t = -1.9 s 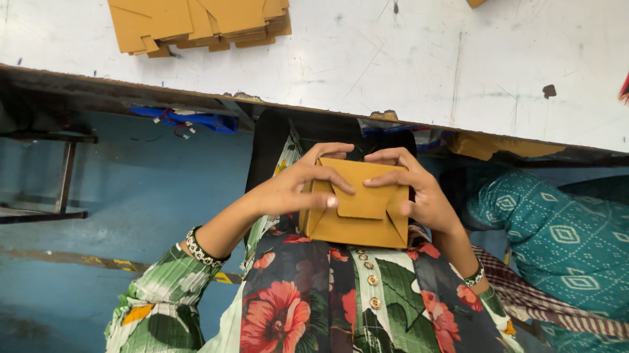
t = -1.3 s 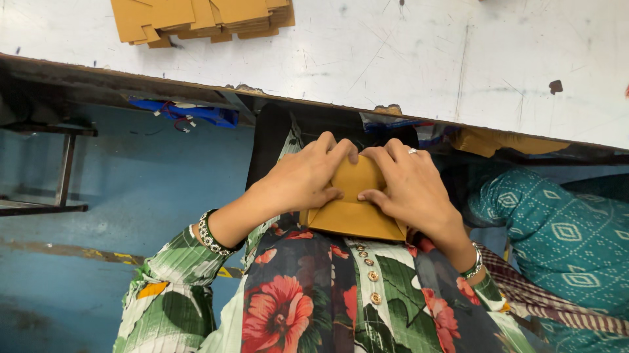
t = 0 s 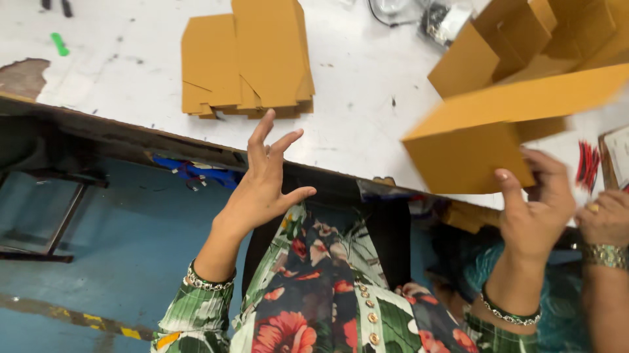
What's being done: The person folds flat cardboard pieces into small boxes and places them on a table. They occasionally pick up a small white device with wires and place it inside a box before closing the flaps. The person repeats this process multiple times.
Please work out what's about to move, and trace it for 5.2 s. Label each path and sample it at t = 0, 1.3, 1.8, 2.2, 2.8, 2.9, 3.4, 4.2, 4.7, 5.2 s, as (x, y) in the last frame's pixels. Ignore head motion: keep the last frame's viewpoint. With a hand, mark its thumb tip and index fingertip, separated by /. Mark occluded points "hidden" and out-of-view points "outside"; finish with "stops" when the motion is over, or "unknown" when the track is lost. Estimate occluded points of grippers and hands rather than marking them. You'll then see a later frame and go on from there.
brown cardboard box: (482, 142) (507, 122) stops
left hand: (314, 193)/(300, 133) (347, 194)/(348, 186) (370, 225)/(371, 219) (367, 229)/(365, 223) (358, 224)/(349, 219) (357, 222)/(349, 218) (314, 181)/(313, 178) (242, 141)/(239, 145) (218, 127)/(212, 120) (221, 106)/(215, 97)
right hand: (493, 173)/(518, 154) (373, 217)/(373, 220) (377, 232)/(376, 229) (372, 232)/(375, 227) (364, 233)/(360, 223) (363, 235)/(359, 223) (408, 285)/(394, 269) (301, 262)/(286, 250) (386, 229)/(380, 219) (375, 224)/(370, 216)

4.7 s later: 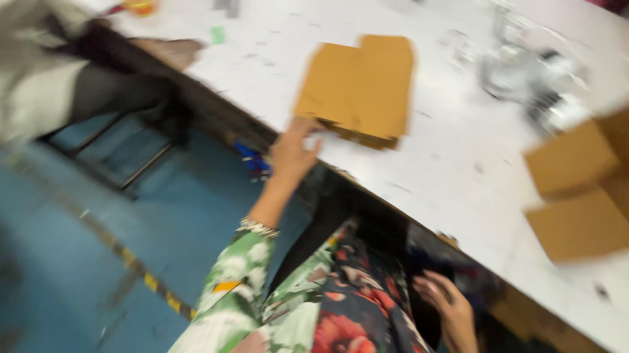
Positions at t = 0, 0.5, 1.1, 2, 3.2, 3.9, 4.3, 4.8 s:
brown cardboard box: (359, 88) (359, 88) (359, 88) (370, 88) (523, 262) (480, 272) (443, 272) (444, 284)
left hand: (320, 137)/(318, 130) (327, 121)/(326, 113) (310, 109)/(306, 113) (334, 121)/(331, 110) (465, 209)/(462, 205) (443, 237)/(443, 235) (429, 214)/(428, 203) (442, 286)/(449, 272)
right hand: (432, 285)/(427, 273) (422, 276)/(417, 266) (418, 280)/(421, 265) (400, 285)/(401, 289) (533, 311)/(610, 300) (486, 263)/(581, 262) (467, 299)/(493, 251) (468, 292)/(474, 254)

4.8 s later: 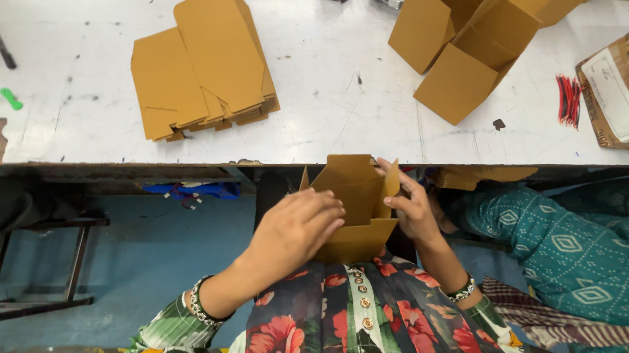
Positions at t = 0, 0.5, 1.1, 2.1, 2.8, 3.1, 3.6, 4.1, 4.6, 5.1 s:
brown cardboard box: (349, 214) (339, 216) (336, 215) (343, 224) (343, 226) (345, 228) (347, 232) (345, 232) (347, 233) (339, 231)
left hand: (340, 222)/(338, 206) (326, 201)/(314, 202) (294, 186)/(296, 178) (322, 212)/(323, 192) (324, 190)/(325, 188) (309, 182)/(328, 188) (330, 226)/(338, 196) (335, 229)/(325, 196) (334, 215)/(326, 196) (312, 199)/(314, 183)
right hand: (385, 200)/(377, 162) (379, 204)/(367, 170) (374, 203)/(362, 170) (374, 210)/(366, 175) (355, 219)/(353, 182) (354, 217)/(351, 188) (355, 231)/(348, 188) (345, 227)/(347, 194) (354, 219)/(351, 190) (389, 208)/(370, 170)

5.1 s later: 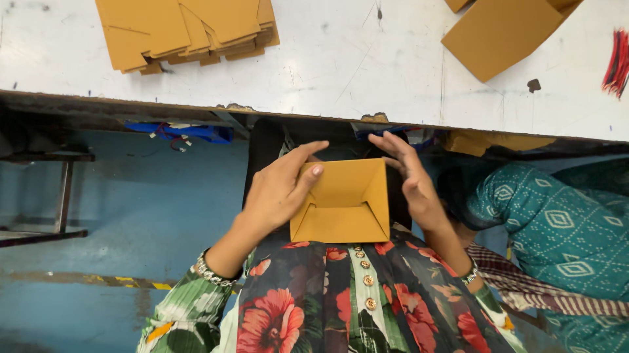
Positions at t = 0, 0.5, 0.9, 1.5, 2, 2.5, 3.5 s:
brown cardboard box: (341, 201) (345, 204) (326, 197) (432, 63) outside stops
left hand: (316, 169)/(318, 148) (303, 158)/(319, 151) (307, 168)/(302, 165) (269, 137)/(251, 117) (294, 149)/(288, 134) (311, 169)/(311, 160) (184, 62)/(151, 8)
right hand: (405, 186)/(384, 137) (370, 200)/(365, 149) (379, 182)/(375, 164) (440, 131)/(454, 114) (436, 61)/outside (333, 276)/(307, 245) (367, 200)/(365, 167)

